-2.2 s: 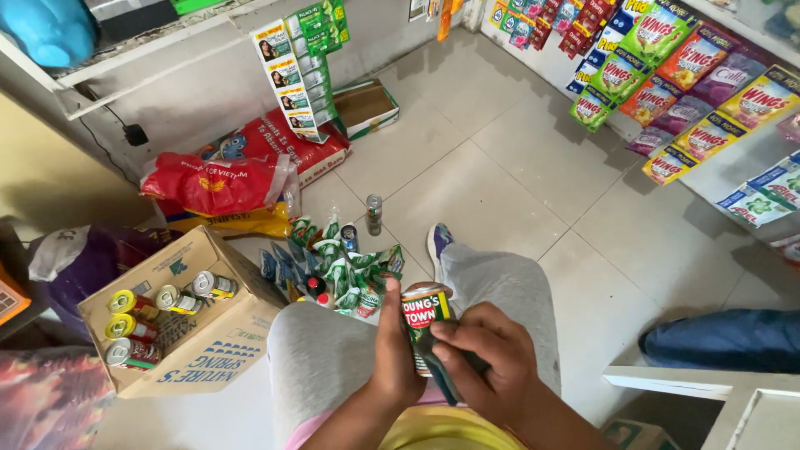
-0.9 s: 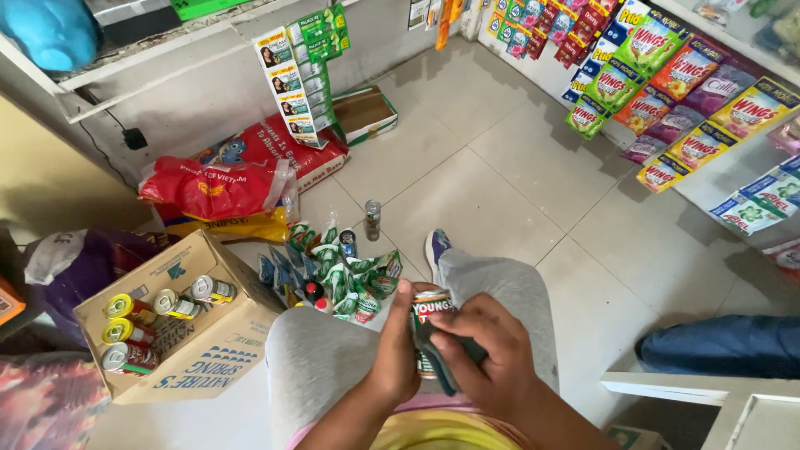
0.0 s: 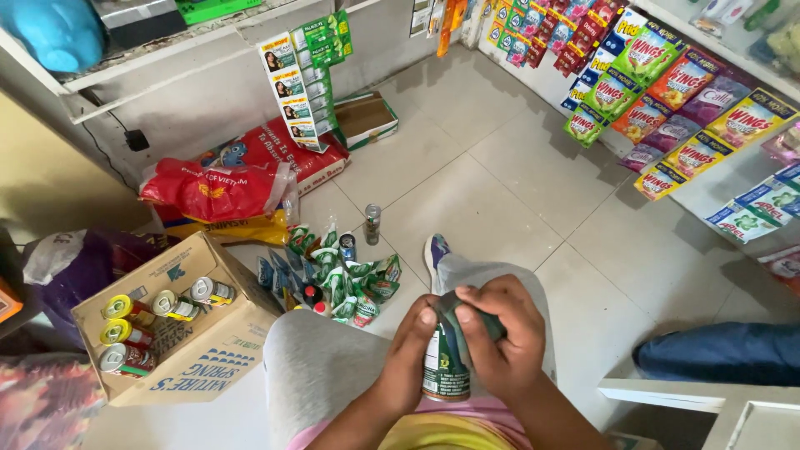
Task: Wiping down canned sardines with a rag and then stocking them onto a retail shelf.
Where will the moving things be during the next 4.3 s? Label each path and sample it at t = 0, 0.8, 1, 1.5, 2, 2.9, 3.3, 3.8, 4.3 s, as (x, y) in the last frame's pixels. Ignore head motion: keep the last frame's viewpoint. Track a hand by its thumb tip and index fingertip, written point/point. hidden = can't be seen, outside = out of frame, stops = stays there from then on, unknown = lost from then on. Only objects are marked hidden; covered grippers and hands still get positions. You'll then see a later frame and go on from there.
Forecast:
green Young's Town sardine can: (444, 357) (428, 336) (426, 321) (417, 317) (447, 344) (422, 318) (433, 347) (439, 330) (453, 317)
dark green rag: (470, 323) (444, 364) (442, 352) (429, 355) (472, 310) (434, 357) (456, 316) (459, 275) (461, 265)
left hand: (425, 309)/(451, 316) (400, 294)/(437, 304) (394, 288)/(435, 304) (379, 283)/(421, 291) (419, 303)/(438, 317) (379, 287)/(429, 288) (409, 299)/(442, 309) (472, 343)/(426, 294) (472, 326)/(445, 287)
right hand: (461, 312)/(464, 293) (435, 354)/(437, 338) (432, 341)/(433, 322) (422, 351)/(425, 330) (464, 299)/(467, 283) (426, 348)/(430, 331) (449, 300)/(450, 287) (451, 268)/(458, 254) (451, 254)/(460, 243)

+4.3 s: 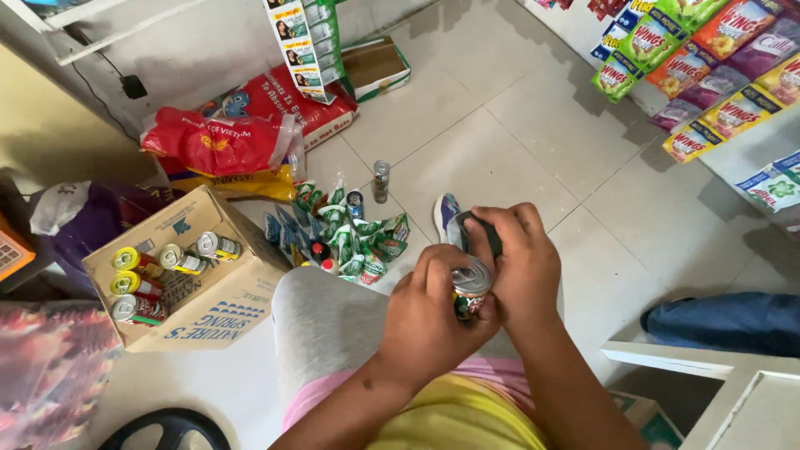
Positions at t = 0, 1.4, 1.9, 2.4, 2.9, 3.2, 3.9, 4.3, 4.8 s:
green Young's Town sardine can: (468, 290) (459, 282) (469, 293) (477, 299) (475, 295) (463, 289) (459, 274) (463, 282) (418, 264)
dark green rag: (479, 235) (473, 239) (471, 239) (468, 241) (471, 239) (465, 241) (468, 240) (467, 241) (440, 281)
left hand: (487, 300)/(461, 258) (471, 293)/(452, 253) (477, 303)/(465, 263) (481, 311)/(467, 267) (481, 311)/(466, 258) (473, 305)/(458, 262) (469, 294)/(456, 250) (469, 298)/(457, 253) (396, 222)/(420, 226)
right hand: (469, 223)/(479, 212) (460, 230)/(470, 222) (460, 233)/(467, 221) (458, 237)/(465, 229) (464, 234)/(471, 226) (459, 240)/(464, 229) (464, 245)/(468, 230) (463, 239)/(468, 227) (426, 282)/(437, 254)

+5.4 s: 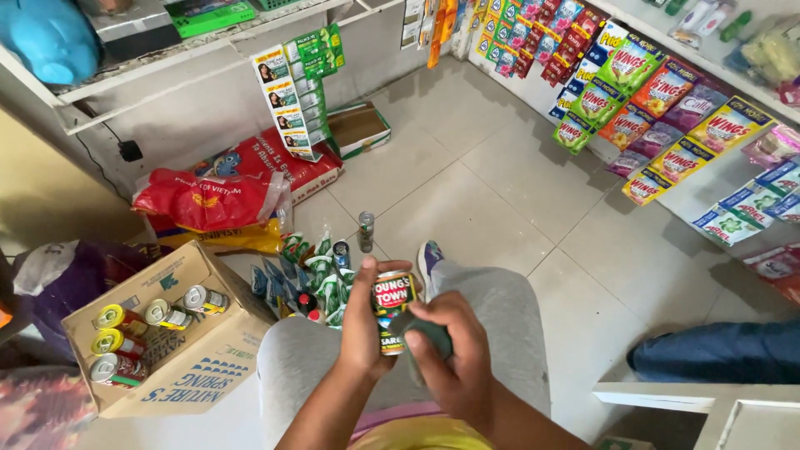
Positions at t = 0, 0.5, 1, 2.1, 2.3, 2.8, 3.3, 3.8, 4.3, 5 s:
green Young's Town sardine can: (394, 311) (408, 327) (423, 335) (414, 322) (415, 331) (397, 307) (426, 321) (433, 321) (423, 310) (425, 313)
dark green rag: (424, 335) (441, 312) (440, 298) (441, 318) (441, 306) (418, 351) (454, 330) (464, 314) (458, 346) (457, 335)
left hand: (367, 263)/(407, 269) (380, 270)/(421, 279) (394, 279)/(424, 282) (393, 286)/(423, 274) (399, 294)/(422, 279) (364, 276)/(407, 266) (404, 282)/(437, 281) (400, 282)/(441, 287) (384, 268)/(429, 276) (388, 277)/(429, 286)
right hand: (411, 335)/(417, 313) (433, 304)/(433, 287) (427, 292)/(430, 275) (425, 314)/(429, 294) (423, 300)/(428, 281) (400, 350)/(405, 325) (438, 326)/(443, 305) (452, 304)/(454, 289) (445, 343)/(447, 323) (441, 332)/(444, 311)

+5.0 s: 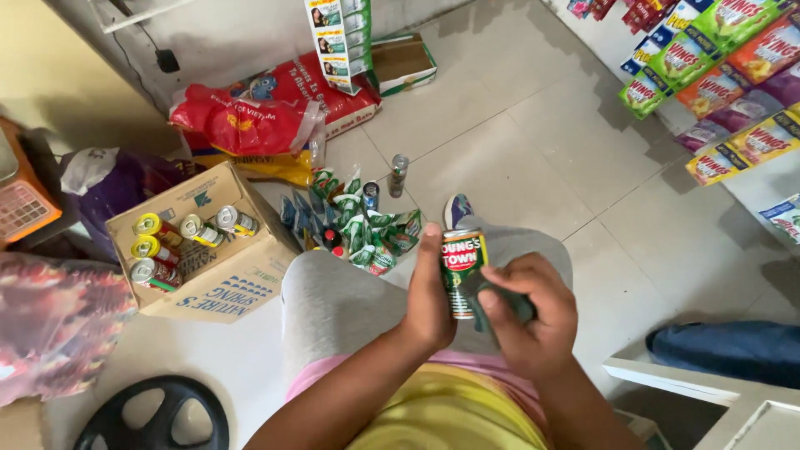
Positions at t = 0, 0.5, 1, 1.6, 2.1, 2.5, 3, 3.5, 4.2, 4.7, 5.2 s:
green Young's Town sardine can: (464, 270) (455, 257) (460, 254) (476, 257) (468, 269) (493, 295) (503, 315) (490, 300) (483, 306) (485, 312) (458, 285)
dark green rag: (500, 299) (488, 298) (484, 292) (506, 285) (495, 311) (532, 282) (546, 271) (525, 276) (521, 265) (514, 281) (480, 311)
left hand: (430, 227)/(472, 243) (421, 213)/(462, 226) (449, 227)/(457, 226) (476, 236)/(472, 227) (449, 237)/(466, 236) (481, 257)/(494, 255) (483, 265)/(503, 278) (462, 250)/(498, 265) (462, 253)/(496, 261) (448, 249)/(495, 264) (422, 241)/(472, 260)
right hand: (482, 293)/(489, 273) (473, 291)/(481, 273) (470, 287)/(480, 267) (496, 276)/(507, 258) (482, 302)/(490, 280) (524, 271)/(533, 253) (529, 262)/(538, 245) (504, 271)/(512, 255) (505, 255)/(513, 241) (488, 282)/(497, 261) (459, 310)/(470, 288)

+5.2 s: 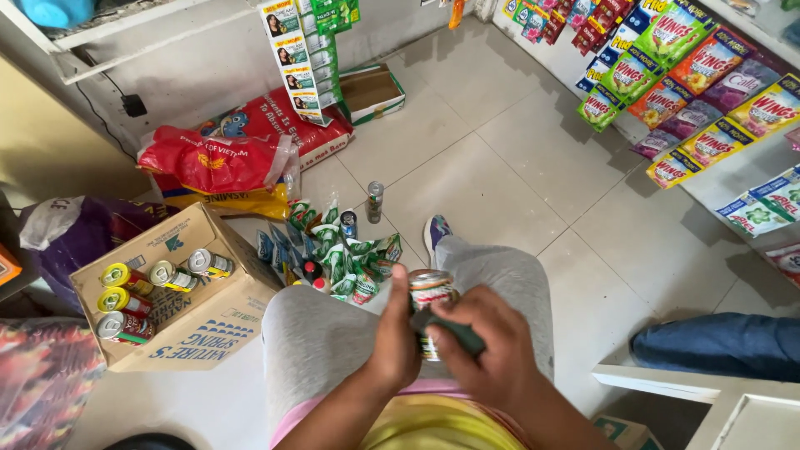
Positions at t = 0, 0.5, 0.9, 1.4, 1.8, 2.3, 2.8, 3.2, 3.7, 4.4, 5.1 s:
green Young's Town sardine can: (431, 309) (427, 289) (439, 290) (429, 289) (432, 290) (443, 305) (440, 297) (448, 296) (438, 297) (433, 288) (445, 296)
dark green rag: (451, 334) (447, 337) (510, 268) (508, 303) (473, 326) (474, 299) (479, 294) (472, 341) (482, 301) (480, 313) (464, 344)
left hand: (392, 269)/(443, 282) (380, 253)/(431, 260) (472, 304)/(443, 260) (446, 296)/(424, 255) (439, 286)/(426, 254) (458, 305)/(445, 268) (447, 306)/(437, 267) (448, 309)/(445, 272) (442, 300)/(434, 268) (441, 293)/(432, 259) (447, 307)/(445, 270)
right hand: (431, 334)/(439, 311) (430, 340)/(437, 314) (493, 262)/(500, 244) (474, 300)/(490, 272) (441, 329)/(454, 304) (452, 278)/(453, 264) (452, 277)/(456, 266) (441, 331)/(446, 317) (458, 284)/(466, 273) (455, 294)/(462, 284) (439, 330)/(443, 317)

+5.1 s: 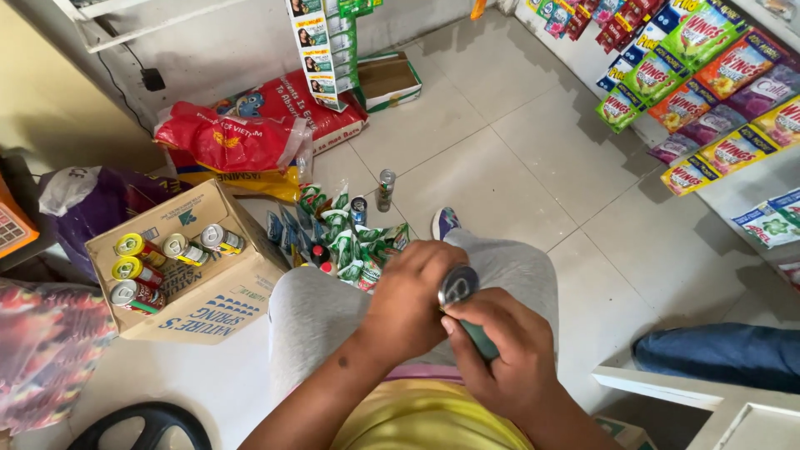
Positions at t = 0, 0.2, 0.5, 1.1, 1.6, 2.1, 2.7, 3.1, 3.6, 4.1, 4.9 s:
green Young's Town sardine can: (456, 288) (461, 303) (453, 285) (388, 241) (413, 253) (406, 254) (390, 122) outside outside outside outside
dark green rag: (475, 336) (500, 296) (469, 341) (491, 285) (460, 285) (459, 282) (566, 113) outside outside outside outside
left hand: (457, 299)/(458, 262) (470, 316)/(472, 273) (456, 298)/(452, 260) (354, 202)/(388, 207) (377, 216)/(419, 226) (370, 220)/(406, 227) (350, 78)/(390, 83) outside outside outside outside
right hand: (450, 321)/(455, 308) (469, 285)/(474, 274) (442, 324)/(448, 310) (476, 281)/(495, 254) (437, 270)/(451, 256) (439, 269)/(446, 254) (541, 112)/(554, 102) outside outside outside outside

